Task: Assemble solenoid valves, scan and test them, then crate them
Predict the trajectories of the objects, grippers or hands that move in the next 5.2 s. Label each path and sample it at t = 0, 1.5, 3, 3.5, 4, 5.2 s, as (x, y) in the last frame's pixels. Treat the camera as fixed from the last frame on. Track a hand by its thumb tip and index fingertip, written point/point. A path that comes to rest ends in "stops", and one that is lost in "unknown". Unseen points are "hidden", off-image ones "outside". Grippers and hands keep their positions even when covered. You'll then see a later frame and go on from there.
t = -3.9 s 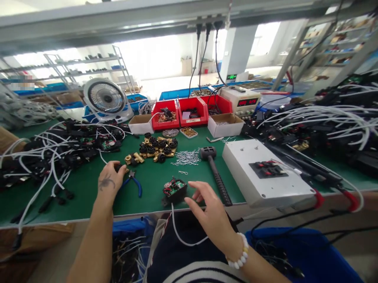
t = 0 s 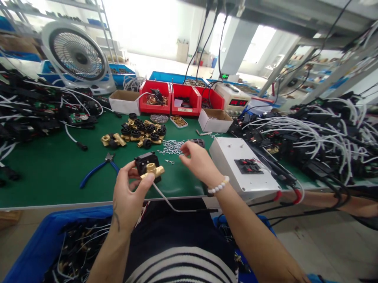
black valve actuator with white cable: (146, 164) (172, 188) hidden (182, 172) (177, 172) (173, 174)
brass valve body with black collar: (152, 171) (187, 205) hidden (184, 187) stops
dark gray mallet: (199, 145) (199, 145) (218, 157) (258, 149) (270, 139) (204, 176)
small metal retaining clip: hidden (180, 188) hidden (179, 173) (181, 175) hidden
left hand: (153, 172)/(140, 163) (186, 204)/(173, 170) unknown
right hand: (181, 156)/(179, 152) (188, 179)/(185, 185) (239, 185)/(222, 189) (265, 173)/(250, 191) (259, 166)/(247, 187) (225, 184)/(238, 206)

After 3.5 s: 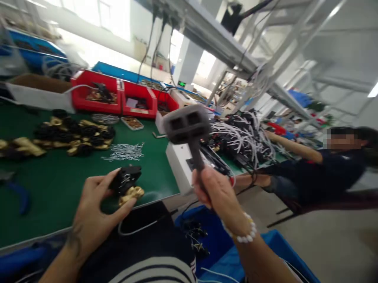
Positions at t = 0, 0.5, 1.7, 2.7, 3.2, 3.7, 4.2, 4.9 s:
dark gray mallet: (194, 148) (200, 139) (151, 179) (140, 167) (128, 172) (161, 177) (190, 157) (183, 161)
left hand: (130, 197)/(118, 171) (131, 197)/(121, 169) (132, 195)/(121, 168) (132, 196)/(120, 185) (132, 198)/(122, 189) (132, 195)/(122, 169) stops
right hand: (196, 168)/(190, 185) (193, 162)/(189, 183) (168, 184)/(183, 201) (138, 203)/(137, 177) (130, 204)/(127, 183) (166, 190)/(185, 201) (180, 174)/(186, 191) (173, 179)/(183, 193)

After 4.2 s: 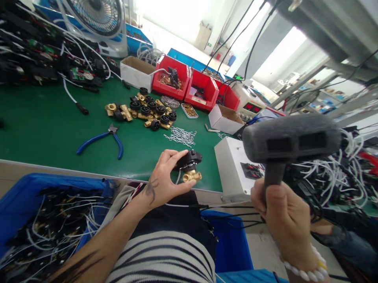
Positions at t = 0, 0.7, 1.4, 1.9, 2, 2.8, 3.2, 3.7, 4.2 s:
black valve actuator with white cable: (189, 160) (189, 160) (183, 162) (185, 162) (188, 160) (197, 167) (202, 171) (212, 177) (202, 170)
brass valve body with black collar: (192, 176) (192, 175) (192, 177) (192, 176) (192, 175) (203, 188) (208, 194) (216, 207) (208, 201)
dark gray mallet: (276, 167) (263, 167) (219, 172) (224, 168) (232, 166) (216, 157) stops
small metal retaining clip: (190, 165) (190, 165) (189, 166) (188, 166) (190, 166) (197, 177) (200, 185) (209, 191) (200, 186)
left hand: (192, 180)/(189, 152) (193, 179)/(189, 152) (192, 178)/(188, 152) (192, 178)/(188, 152) (192, 178)/(188, 152) (204, 193)/(196, 164) (199, 194)/(200, 180) (202, 191)/(207, 177) (198, 167)/(201, 171)
right hand: (258, 181)/(250, 199) (248, 182)/(245, 199) (228, 186)/(235, 201) (225, 184)/(233, 202) (226, 183)/(234, 201) (213, 170)/(213, 158) (209, 183)/(208, 159) (224, 186)/(215, 166) (246, 144)/(247, 139)

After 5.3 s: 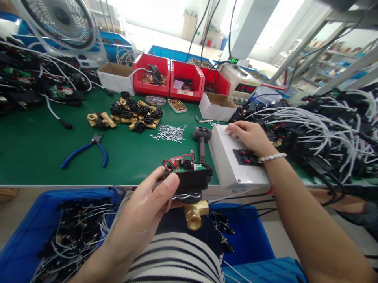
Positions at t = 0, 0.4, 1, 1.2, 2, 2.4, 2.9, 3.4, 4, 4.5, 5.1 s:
black valve actuator with white cable: (188, 174) (190, 178) (188, 175) (186, 171) (185, 170) (185, 170) (190, 174) (180, 174) (178, 174) (149, 181) (141, 188)
brass valve body with black collar: (195, 213) (194, 216) (179, 214) (182, 206) (194, 203) (194, 205) (187, 211) (177, 211) (176, 210) (153, 223) (145, 228)
small metal retaining clip: (186, 196) (185, 199) hidden hidden (186, 185) (186, 186) hidden hidden hidden hidden hidden
left hand: (179, 168)/(186, 168) (176, 169)/(188, 168) (167, 166)/(186, 179) (170, 166)/(179, 160) (174, 169)/(170, 161) (173, 169)/(169, 161) (168, 167)/(184, 166) (169, 174)/(191, 169) (165, 175)/(188, 169) (166, 178)/(179, 177) (164, 174)/(174, 181)
right hand: (226, 125)/(226, 132) (228, 125)/(226, 132) (227, 124)/(227, 132) (226, 123)/(229, 134) (225, 122)/(230, 134) (225, 121)/(230, 134) (229, 116)/(229, 133) (227, 121)/(227, 132) (229, 124)/(227, 132) (228, 128)/(228, 132) (227, 130)/(229, 132)

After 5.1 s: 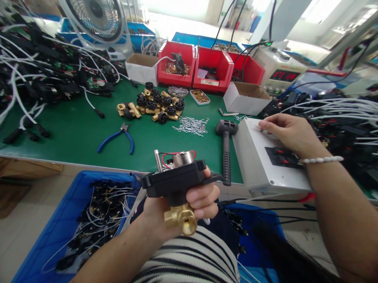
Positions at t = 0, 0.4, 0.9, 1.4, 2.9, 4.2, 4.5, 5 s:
black valve actuator with white cable: (175, 178) (175, 177) (176, 177) (181, 173) (208, 168) (202, 162) (202, 162) (178, 141)
brass valve body with black collar: (181, 218) (181, 217) (181, 216) (185, 213) (215, 204) (213, 198) (213, 198) (183, 156)
small metal retaining clip: hidden hidden hidden hidden (206, 185) (202, 178) (202, 179) hidden
left hand: (200, 166)/(210, 174) (200, 164)/(209, 174) (198, 170)/(209, 176) (198, 168)/(211, 171) (198, 157)/(212, 159) (192, 149)/(200, 156) (190, 151)/(200, 156) (166, 138)/(161, 139)
right hand: (259, 125)/(261, 128) (259, 125)/(261, 128) (258, 126)/(259, 128) (258, 126)/(259, 127) (272, 115)/(272, 115) (215, 205)/(208, 203) (213, 206)/(207, 203) (209, 206)/(205, 202)

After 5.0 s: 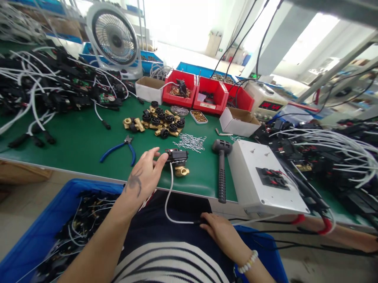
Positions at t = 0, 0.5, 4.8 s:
brass valve body with black collar: (181, 171) (187, 165) hidden
left hand: (167, 153)/(162, 154) (186, 184)/(185, 183) unknown
right hand: (203, 225)/(199, 219) (198, 208)/(197, 205) outside

